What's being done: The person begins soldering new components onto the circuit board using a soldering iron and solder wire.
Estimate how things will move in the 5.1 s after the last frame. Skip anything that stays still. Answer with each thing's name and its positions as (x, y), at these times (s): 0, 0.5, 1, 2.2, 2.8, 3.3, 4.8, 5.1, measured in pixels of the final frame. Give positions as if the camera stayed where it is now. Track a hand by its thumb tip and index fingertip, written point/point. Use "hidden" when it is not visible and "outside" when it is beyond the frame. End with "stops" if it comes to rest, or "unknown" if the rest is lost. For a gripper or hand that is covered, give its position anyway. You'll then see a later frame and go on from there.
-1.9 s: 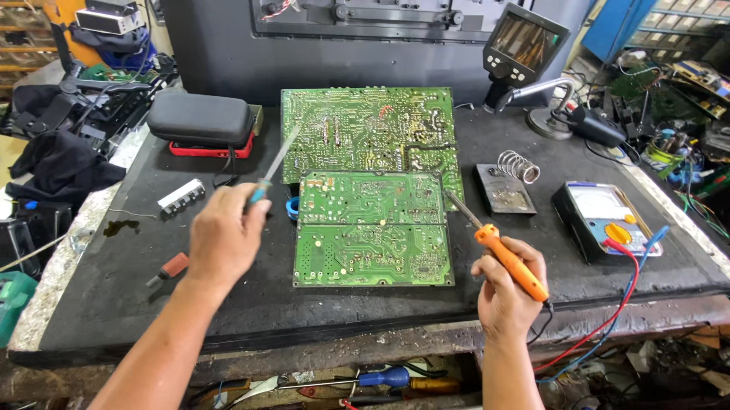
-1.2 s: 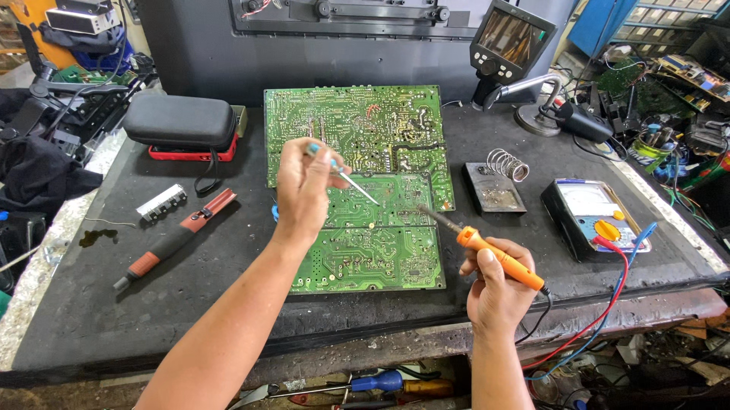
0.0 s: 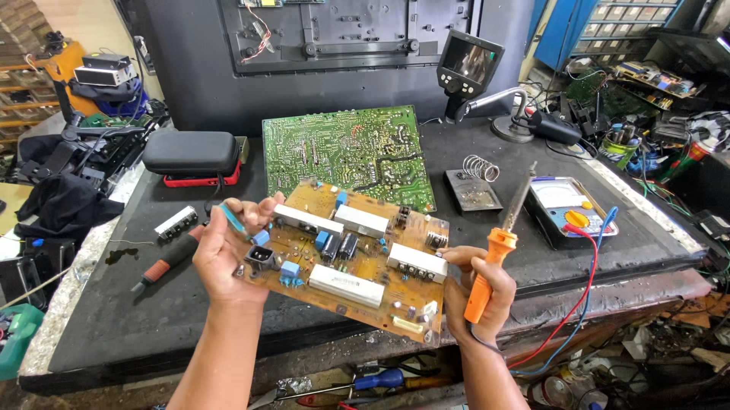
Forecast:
orange soldering iron: (498, 251) (476, 236) (494, 207) (460, 236) (442, 235) stops
small teal-handled screwdriver: (243, 232) (247, 244) (261, 258) (338, 194) (347, 180) (361, 178) (354, 183) (354, 184)
smaller green and brown circuit board: (348, 257) (346, 256) (362, 224) (356, 227) stops
left hand: (218, 210)/(237, 210) (218, 221)/(240, 223) (221, 217)/(247, 219) (327, 181)/(326, 174) (340, 172)/(335, 160) (358, 168)/(355, 146) (348, 176)/(344, 152) (349, 177)/(346, 153)
right hand: (444, 273)/(480, 266) (435, 264)/(458, 243) (448, 230)/(480, 205) (465, 235)/(469, 229) (444, 238)/(454, 232) (436, 243)/(446, 233) (439, 239)/(446, 230) (445, 235)/(451, 227)

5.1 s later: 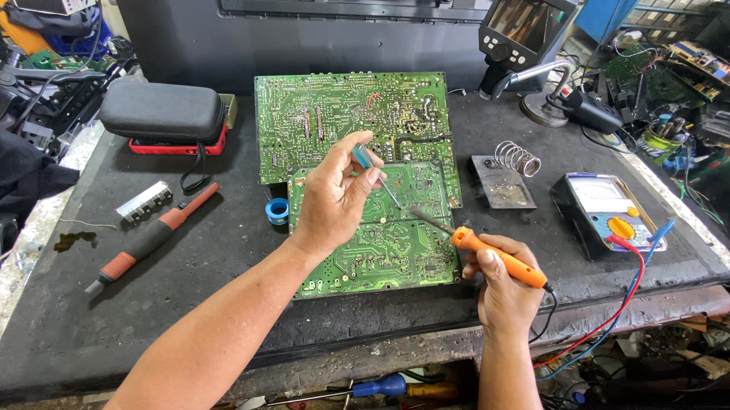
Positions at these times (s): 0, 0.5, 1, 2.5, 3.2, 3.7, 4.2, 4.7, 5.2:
small teal-handled screwdriver: (379, 179) (377, 176) (375, 177) (388, 171) (398, 162) (390, 160) (387, 158) (387, 162) (399, 170)
left hand: (373, 170)/(370, 136) (370, 169)/(366, 135) (369, 169)/(365, 134) (383, 165)/(374, 123) (398, 143)/(388, 106) (389, 138)/(376, 108) (385, 136)/(370, 106) (383, 143)/(368, 110) (400, 160)/(395, 124)
right hand: (482, 247)/(487, 236) (479, 244)/(481, 236) (484, 241)/(482, 235) (462, 260)/(469, 249) (477, 241)/(479, 237) (466, 259)/(478, 246) stops

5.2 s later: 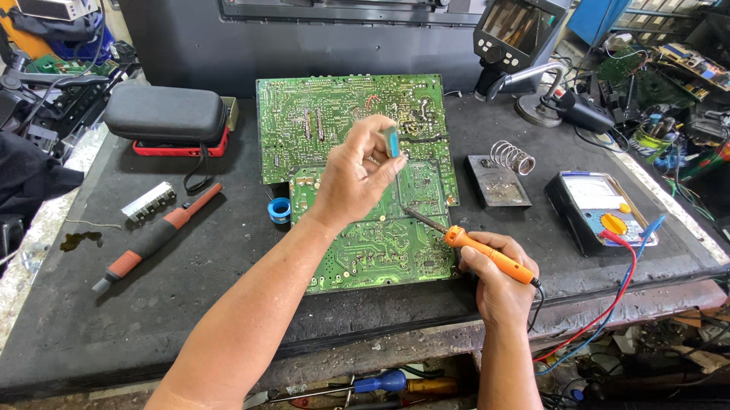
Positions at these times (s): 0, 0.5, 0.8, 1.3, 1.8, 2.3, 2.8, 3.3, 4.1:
orange soldering iron: (463, 240) (465, 239) (466, 239) (466, 238) (465, 235) (462, 188) (461, 186) (467, 198) (462, 189)
small teal-handled screwdriver: (396, 167) (385, 162) (386, 162) (382, 159) (385, 161) (386, 163) (384, 170) (375, 169) (390, 171)
left hand: (397, 158)/(392, 123) (384, 151)/(377, 113) (384, 149)/(376, 113) (380, 147)/(372, 112) (384, 149)/(375, 114) (383, 149)/(375, 116) (379, 158)/(365, 124) (368, 159)/(351, 124) (386, 163)/(377, 122)
right hand: (459, 251)/(473, 238) (466, 242)/(475, 233) (468, 242)/(476, 235) (468, 239)/(475, 233) (469, 235)/(475, 230) (460, 189)/(462, 179) (456, 180)/(461, 181) (467, 189)/(469, 189) (457, 189)/(459, 181)

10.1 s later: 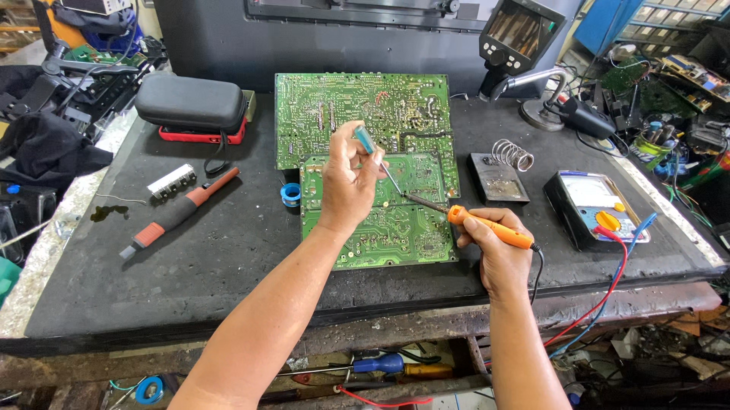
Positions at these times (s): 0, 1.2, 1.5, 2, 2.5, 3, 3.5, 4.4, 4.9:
small teal-handled screwdriver: (379, 161) (379, 160) (372, 176) (271, 206) (277, 230) stops
red and black desoldering pump: (179, 212) (179, 212) (179, 212) (179, 212) (179, 212) (186, 204) (320, 198) (381, 152) (380, 144)
left hand: (377, 153)/(362, 123) (373, 154)/(359, 123) (360, 173)/(355, 164) (259, 221)/(252, 220) (279, 245)/(259, 246) (206, 206)/(183, 198) (340, 203)/(333, 197) (392, 150)/(394, 141) (386, 137)/(385, 128)

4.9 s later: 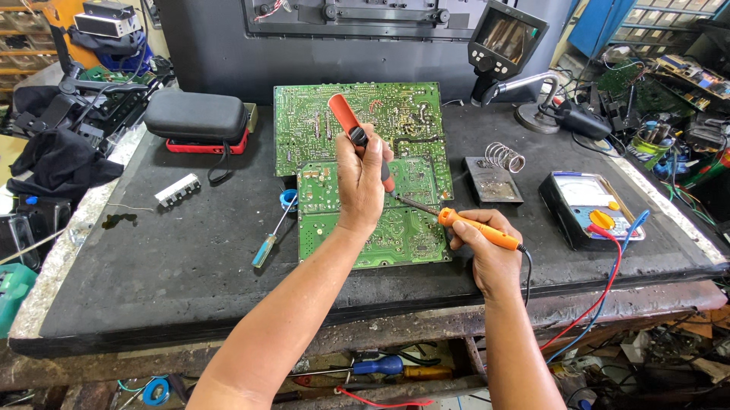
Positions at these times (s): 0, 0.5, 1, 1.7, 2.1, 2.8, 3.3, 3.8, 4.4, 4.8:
orange soldering iron: (455, 220) (455, 220) (481, 219) (459, 220) (459, 220) (456, 221) (456, 221) (468, 220) (458, 221) (458, 221)
red and black desoldering pump: (365, 148) (370, 149) (412, 180) (375, 253) (368, 258) (363, 157) (373, 154) (414, 171) (372, 253) (361, 192)
left hand: (373, 142)/(374, 134) (379, 144)/(381, 138) (423, 187)/(425, 187) (355, 223)/(398, 257) (369, 234)/(386, 243) (379, 152)/(382, 150) (389, 150)/(390, 147) (430, 174)/(434, 168) (361, 218)/(389, 260) (377, 189)/(383, 187)
right hand: (457, 223)/(466, 212) (456, 223)/(465, 213) (489, 219)/(493, 218) (462, 221)/(468, 212) (462, 221)/(468, 212) (458, 221)/(465, 212) (457, 223)/(465, 212) (473, 218)/(478, 214) (461, 222)/(468, 212) (460, 222)/(466, 212)

